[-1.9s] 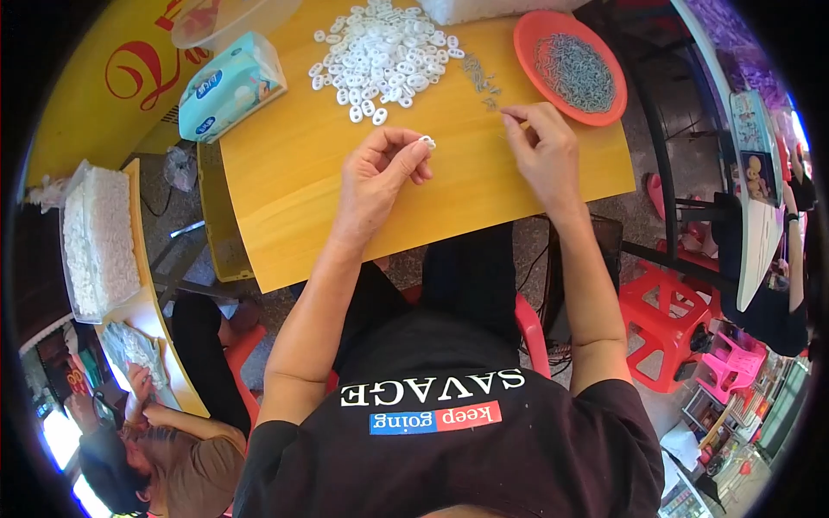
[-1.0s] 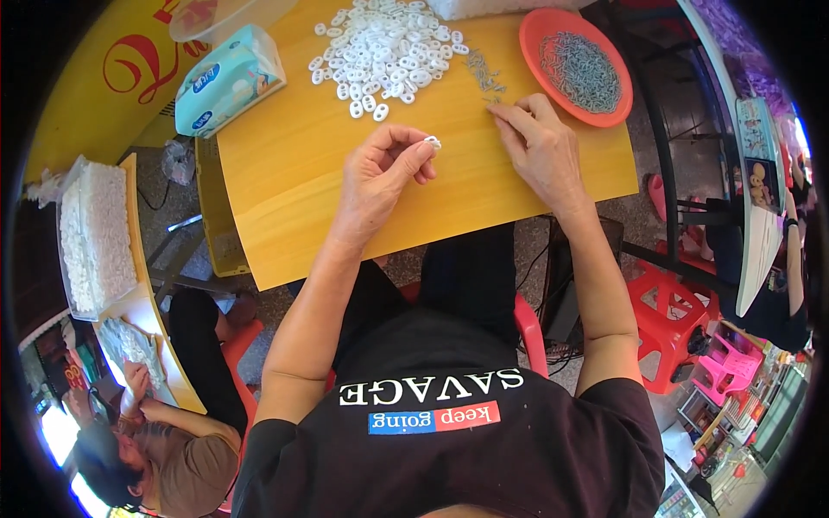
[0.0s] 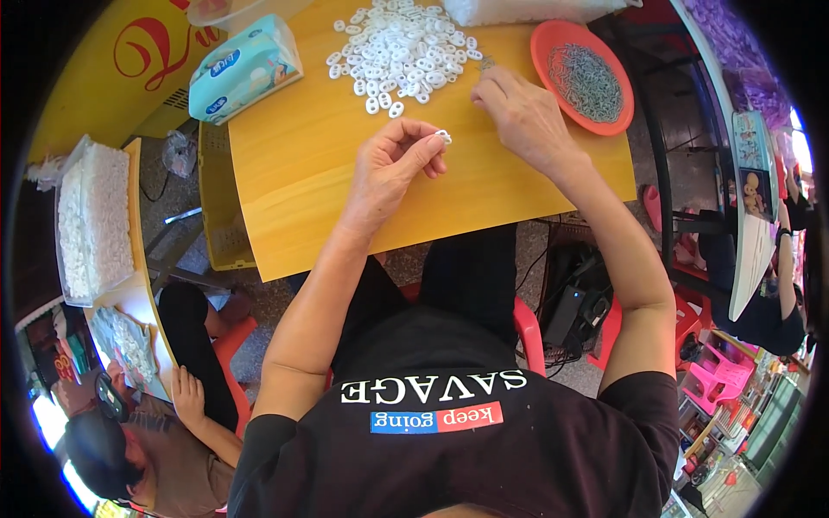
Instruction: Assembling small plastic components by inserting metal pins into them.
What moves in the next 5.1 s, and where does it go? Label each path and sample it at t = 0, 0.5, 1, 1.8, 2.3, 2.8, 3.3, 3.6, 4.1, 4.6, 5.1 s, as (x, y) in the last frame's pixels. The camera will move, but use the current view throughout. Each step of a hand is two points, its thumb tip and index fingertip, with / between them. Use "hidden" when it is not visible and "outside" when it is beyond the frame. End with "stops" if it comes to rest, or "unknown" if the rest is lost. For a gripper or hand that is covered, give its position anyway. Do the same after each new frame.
white oval plastic piece: (444, 136) (439, 130) (442, 130) (439, 130) (436, 125) (439, 128) (440, 131) (438, 129) (439, 137) (396, 137) (372, 144)
small metal pin: hidden (450, 118) (448, 129) (445, 128) (446, 127) (446, 126) (443, 130) (441, 129) (422, 134) (404, 139) (380, 145)
left hand: (438, 140)/(439, 137) (432, 131)/(436, 132) (434, 133)/(438, 129) (434, 130)/(438, 130) (435, 129)/(436, 130) (435, 129)/(437, 130) (439, 133)/(439, 136) (434, 131)/(435, 133) (437, 138)/(435, 140) (393, 140)/(395, 140) (364, 146)/(367, 146)
right hand: (490, 101)/(488, 97) (465, 122)/(456, 113) (460, 125)/(451, 120) (451, 131)/(455, 129) (446, 126)/(452, 126) (460, 128)/(460, 118) (451, 129)/(457, 129) (454, 128)/(461, 126) (445, 133)/(454, 136) (423, 104)/(425, 96) (408, 116)/(417, 109)

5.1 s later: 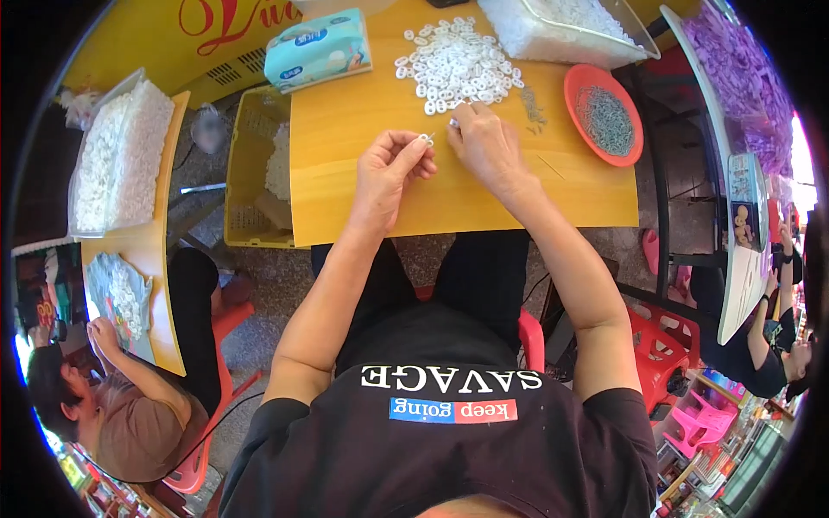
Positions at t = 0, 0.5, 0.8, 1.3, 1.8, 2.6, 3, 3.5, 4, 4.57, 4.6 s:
white oval plastic piece: (426, 140) (436, 146) (449, 147) (455, 147) (474, 155) (470, 145) (470, 142) (461, 145) (462, 141) (473, 143) (472, 142)
white oval plastic piece: (453, 123) (464, 130) (468, 138) (478, 141) (490, 142) (485, 142) (479, 142) (487, 138) (476, 147) (494, 146) (501, 142)
small metal pin: (433, 142) (441, 144) (455, 147) (461, 150) hidden hidden hidden (467, 148) (473, 147) (479, 146) (479, 144)
left hand: (420, 140)/(421, 141) (431, 145)/(433, 147) (446, 148)/(447, 149) (451, 151)/(453, 147) (469, 157)/(470, 150) (471, 147)/(469, 147) (469, 146)/(470, 147) (456, 146)/(457, 149) (461, 143)/(460, 144) (471, 144)/(469, 146) (471, 144)/(469, 146)
right hand: (455, 126)/(462, 121) (468, 133)/(468, 121) (485, 135)/(477, 129) (493, 142)/(485, 132) (497, 142)/(490, 124) (496, 143)/(488, 125) (486, 144)/(486, 133) (492, 137)/(488, 126) (484, 146)/(481, 140) (500, 143)/(493, 133) (505, 141)/(497, 130)

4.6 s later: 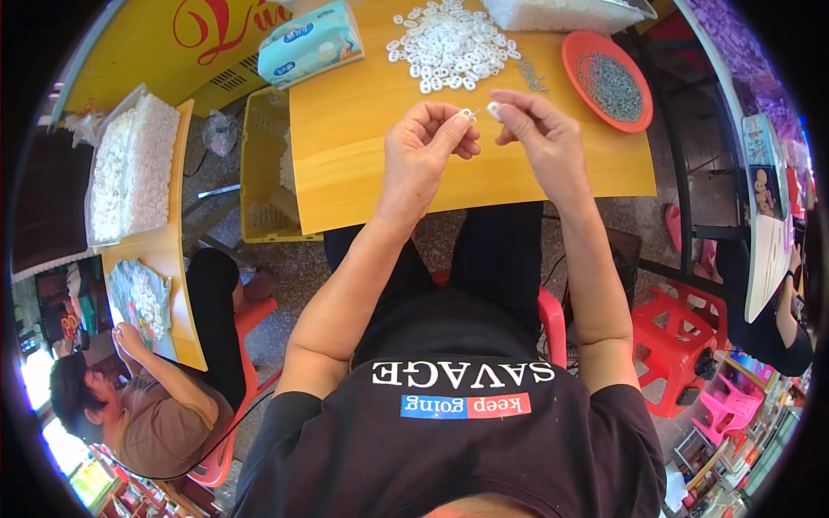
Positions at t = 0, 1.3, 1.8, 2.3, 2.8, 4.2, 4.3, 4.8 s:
white oval plastic piece: (495, 110) (477, 115) (479, 114) (502, 103) (471, 117) (484, 105) (485, 105) (492, 103)
left hand: (464, 116)/(464, 119) (467, 119)/(469, 123) (473, 119)/(475, 121) (450, 108)/(451, 109) (455, 112)/(458, 107) (465, 112)/(466, 115) stops
right hand: (500, 110)/(492, 100) (488, 117)/(483, 108) (487, 115)/(483, 106) (513, 103)/(504, 87) (478, 120)/(472, 109) (500, 106)/(493, 95) (500, 107)/(495, 97) (507, 105)/(503, 94)

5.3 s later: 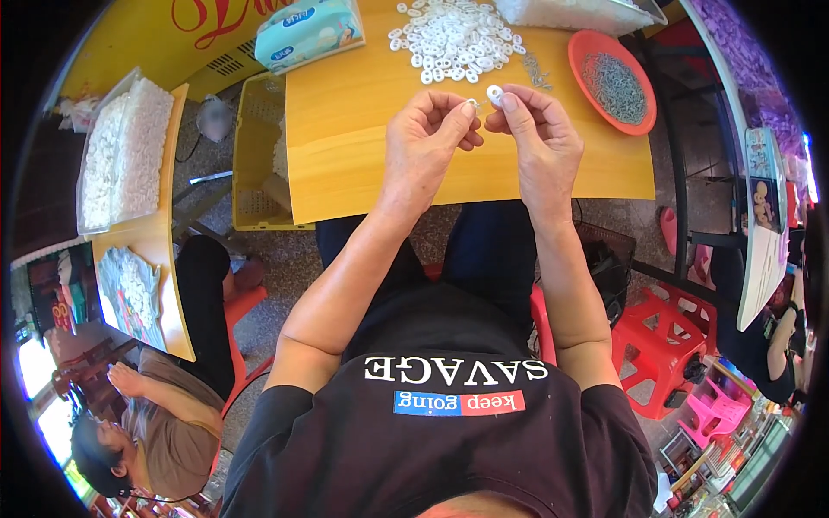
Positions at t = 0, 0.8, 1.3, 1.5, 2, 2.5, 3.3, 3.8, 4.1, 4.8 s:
white oval plastic piece: (471, 104) (474, 103) (474, 104) (476, 104) (477, 107) (472, 109) (422, 120) (237, 120) hidden hidden
white oval plastic piece: (495, 95) (494, 95) (494, 95) (495, 94) (485, 103) (476, 104) (422, 119) (237, 120) hidden hidden
left hand: (471, 104)/(469, 107) (474, 104)/(472, 107) (475, 106)/(472, 107) (476, 106)/(472, 108) (477, 107)/(475, 109) (461, 114)/(463, 104) (432, 123)/(448, 118) (246, 116)/(225, 105) (290, 116)/(271, 96) (445, 118)/(447, 96)

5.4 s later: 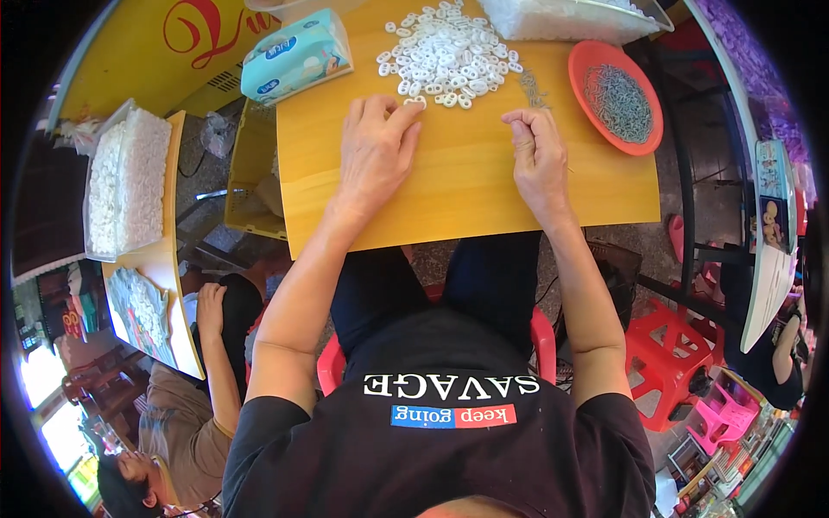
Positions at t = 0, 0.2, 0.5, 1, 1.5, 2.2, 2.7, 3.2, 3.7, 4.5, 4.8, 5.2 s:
white oval plastic piece: (414, 102) (423, 106) (442, 113) (441, 115) (427, 102) (468, 128) (468, 122) (475, 127) (477, 131) stops
left hand: (415, 124)/(420, 106) (421, 118)/(426, 100) (427, 120)/(432, 108) (428, 120)/(427, 116) (426, 101)/(429, 109) (458, 126)/(469, 131) (462, 124)/(462, 120) (471, 129)/(469, 126) (475, 134)/(474, 130) (473, 135)/(471, 132) (467, 136)/(468, 135) (472, 139)/(474, 138)
right hand: (514, 121)/(511, 120) (513, 122)/(510, 121) (511, 126)/(505, 115) (508, 124)/(505, 114) (498, 126)/(496, 118) (481, 129)/(480, 121) (493, 121)/(485, 111) (503, 120)/(491, 112) (503, 122)/(489, 119) (488, 122)/(481, 124) (490, 127)/(480, 126) (488, 129)/(496, 132)

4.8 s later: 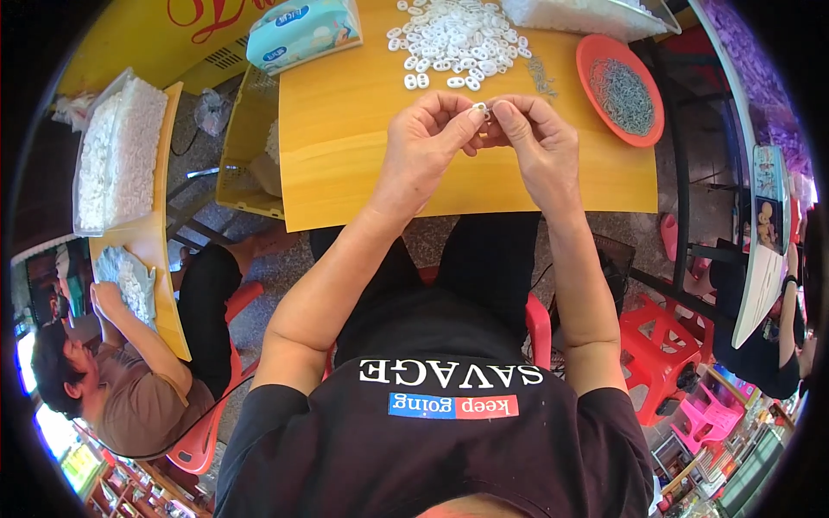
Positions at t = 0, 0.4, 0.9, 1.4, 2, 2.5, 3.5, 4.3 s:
white oval plastic piece: (481, 111) (486, 111) (476, 112) (474, 127) (470, 128) (418, 117) (444, 105) (449, 100)
white oval plastic piece: (456, 82) (456, 82) (456, 82) (456, 82) (456, 82) (456, 81) (464, 98) (460, 97)
small metal pin: (488, 110) (492, 113) (485, 112) (479, 128) (448, 120) (427, 116) (452, 106) hidden
left hand: (478, 111)/(479, 112) (485, 115)/(485, 114) (475, 116)/(474, 119) (475, 129)/(471, 131) (471, 131)/(468, 134) (416, 120)/(416, 121) (442, 106)/(443, 109) (451, 105)/(450, 104)
right hand: (501, 105)/(491, 104) (499, 107)/(507, 110) (497, 113)/(503, 106) (487, 124)/(500, 129) (482, 126)/(494, 132) (466, 82)/(471, 78) (479, 97)/(464, 87) (471, 103)/(465, 87)

